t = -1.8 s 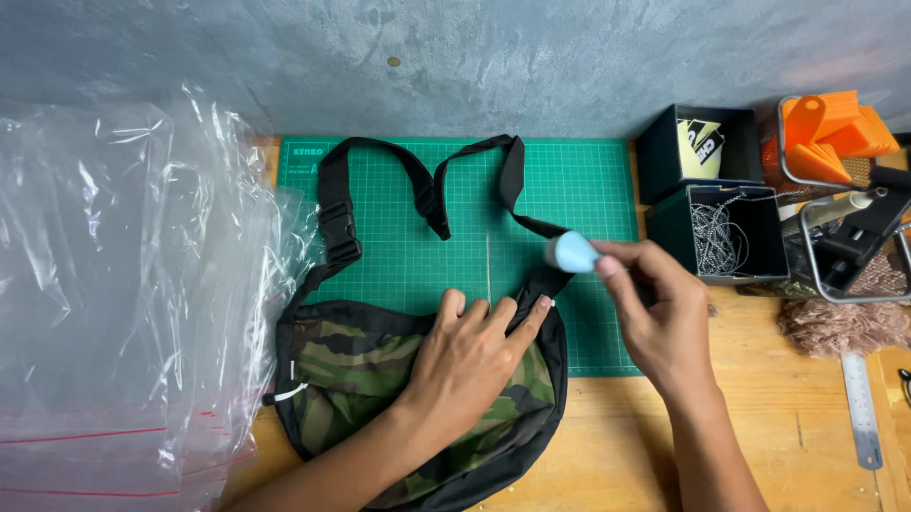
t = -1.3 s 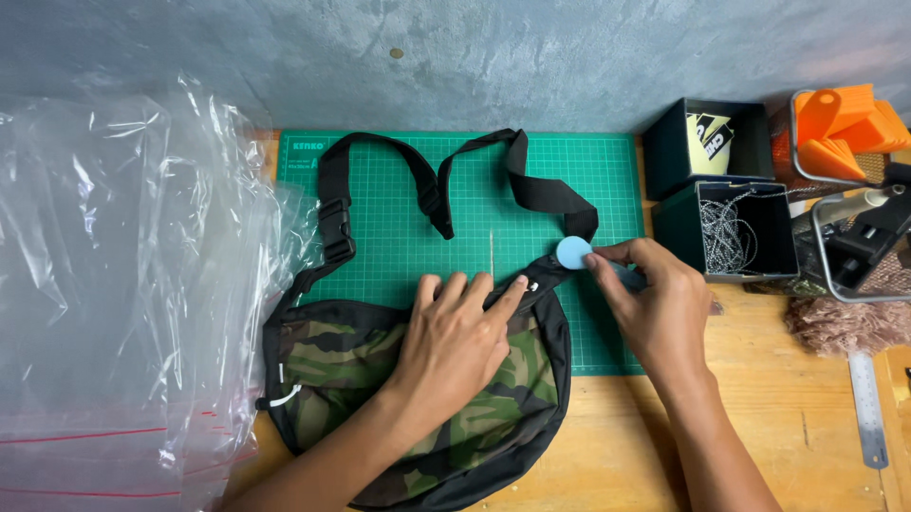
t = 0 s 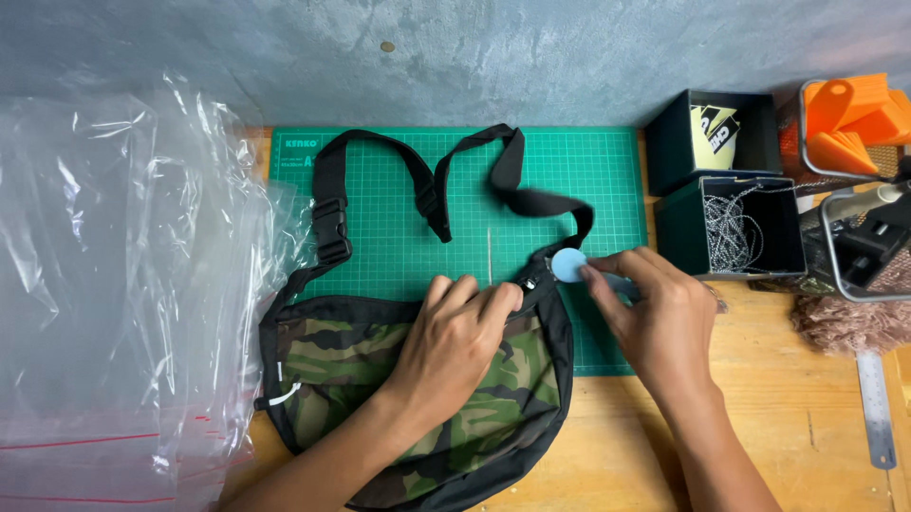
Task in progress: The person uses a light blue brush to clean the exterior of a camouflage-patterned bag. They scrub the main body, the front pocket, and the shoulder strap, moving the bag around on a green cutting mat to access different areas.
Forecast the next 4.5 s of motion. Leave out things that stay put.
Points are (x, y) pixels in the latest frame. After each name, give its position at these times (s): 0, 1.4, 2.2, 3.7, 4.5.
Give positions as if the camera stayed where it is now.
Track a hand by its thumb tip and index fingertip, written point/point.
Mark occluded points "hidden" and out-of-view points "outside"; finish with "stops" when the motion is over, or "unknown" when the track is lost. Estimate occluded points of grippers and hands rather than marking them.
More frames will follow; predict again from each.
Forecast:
light blue brush: (587, 272) (564, 275) (597, 241) (603, 241) (569, 269)
left hand: (496, 317)/(510, 311) (495, 298)/(486, 279) (510, 295)/(495, 296) (498, 297)/(520, 286) (503, 313)/(506, 290)
right hand: (586, 272)/(590, 274) (565, 277)/(570, 272) (584, 251)/(595, 230) (606, 261)/(610, 225) (574, 263)/(575, 264)

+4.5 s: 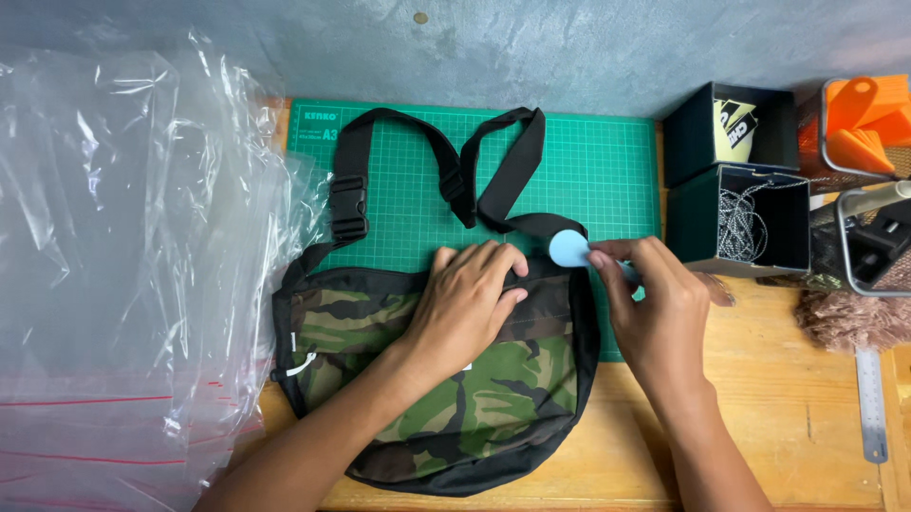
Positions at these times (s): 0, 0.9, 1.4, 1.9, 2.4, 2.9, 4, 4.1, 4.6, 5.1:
camouflage bag with black strap: (437, 364) (437, 361) (433, 360) (438, 356) (440, 329) (447, 341) (441, 363) (440, 361) (449, 369) (450, 366)
light blue brush: (587, 256) (594, 246) (562, 335) (629, 247) (626, 242) (594, 249) (537, 314) (539, 309) (561, 284) (571, 267)
left hand: (518, 298)/(522, 275) (509, 303)/(523, 275) (483, 283)/(521, 270) (515, 345)/(506, 267) (503, 303)/(539, 258) (510, 285)/(521, 292) (528, 271)/(517, 239) (513, 255)/(509, 225) (513, 260)/(526, 234) (514, 267)/(523, 243)
right hand: (592, 250)/(593, 252) (603, 247)/(604, 247) (568, 338)/(562, 341) (645, 257)/(636, 248) (637, 251)/(636, 238) (569, 263)/(561, 263) (531, 323)/(534, 317) (537, 318)/(538, 311) (564, 292)/(555, 266) (568, 275)/(581, 261)

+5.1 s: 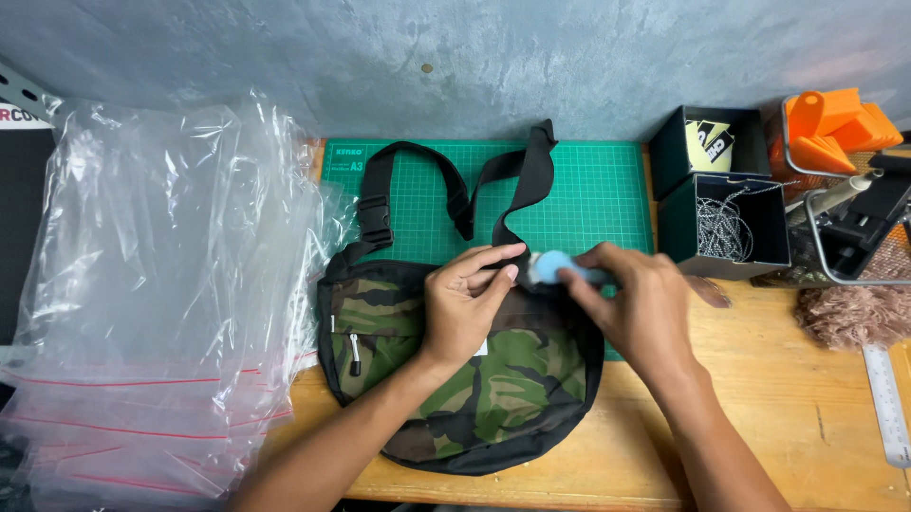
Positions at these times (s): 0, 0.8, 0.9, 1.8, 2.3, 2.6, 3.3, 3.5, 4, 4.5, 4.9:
light blue brush: (567, 269) (573, 265) (571, 265) (561, 279) (563, 279) (564, 281) (551, 296) (541, 304) (542, 288) (544, 292) (544, 296)
left hand: (513, 268)/(520, 245) (515, 274)/(488, 252) (523, 274)/(486, 256) (529, 282)/(531, 293) (534, 288)/(532, 297) (533, 289)/(533, 300) (524, 293)/(530, 298) stops
right hand: (564, 276)/(576, 263) (551, 283)/(555, 275) (549, 276)/(545, 267) (551, 293)/(552, 296) (556, 298)/(564, 311) (567, 296)/(559, 301) (553, 302)/(541, 298) (559, 308)/(545, 297) (546, 301)/(539, 300) stops

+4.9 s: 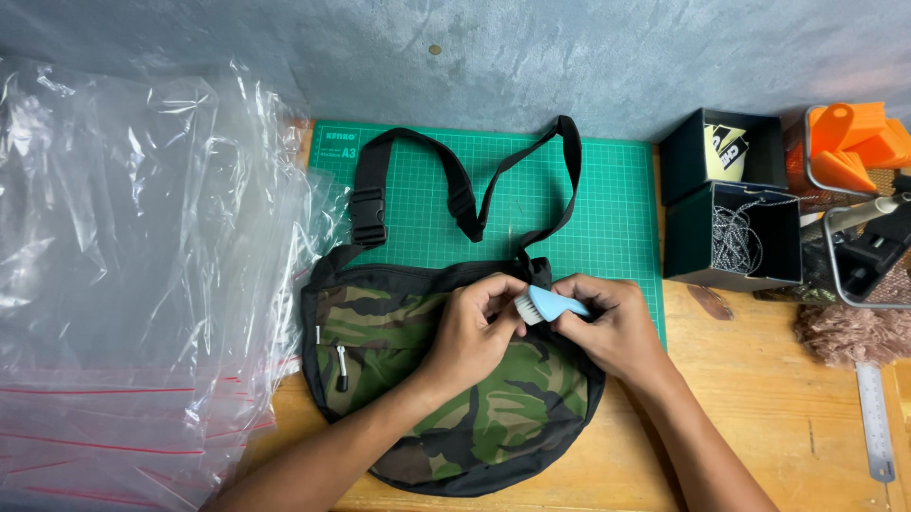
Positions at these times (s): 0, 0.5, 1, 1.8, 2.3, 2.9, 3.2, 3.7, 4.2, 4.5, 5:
light blue brush: (549, 304) (559, 293) (575, 277) (579, 307) (588, 328) (572, 294) (589, 276) (568, 293) (606, 260) (602, 260) (549, 322)
left hand: (523, 302)/(539, 303) (528, 293)/(536, 302) (528, 295)/(526, 303) (516, 290)/(514, 301) (518, 295)/(518, 303) (524, 291)/(528, 298) (525, 295)/(528, 302) (526, 302)/(525, 309) (529, 310)/(522, 316) (538, 311)/(533, 317) (525, 282)/(517, 310)
right hand: (556, 311)/(546, 311) (546, 297)/(547, 313) (571, 283)/(574, 264) (578, 311)/(576, 303) (592, 333)/(589, 326) (567, 302)/(573, 281) (585, 285)/(591, 264) (565, 297)/(569, 279) (604, 264)/(609, 247) (600, 262)/(605, 245) (540, 328)/(542, 326)

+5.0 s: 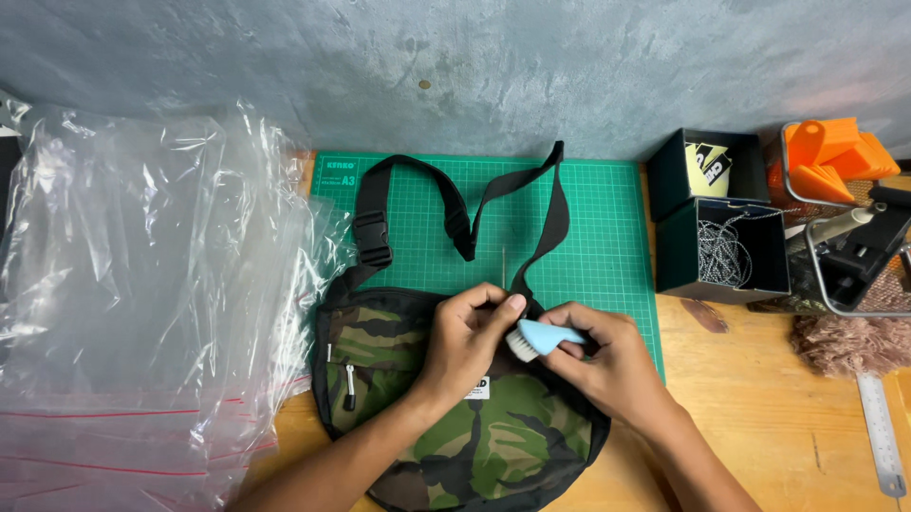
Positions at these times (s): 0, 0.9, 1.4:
light blue brush: (544, 337) (561, 327) (584, 286)
left hand: (519, 299)/(512, 326) (524, 321)/(533, 310) (550, 353)/(536, 291)
right hand: (535, 343)/(537, 341) (557, 326)/(563, 316) (580, 286)/(585, 275)

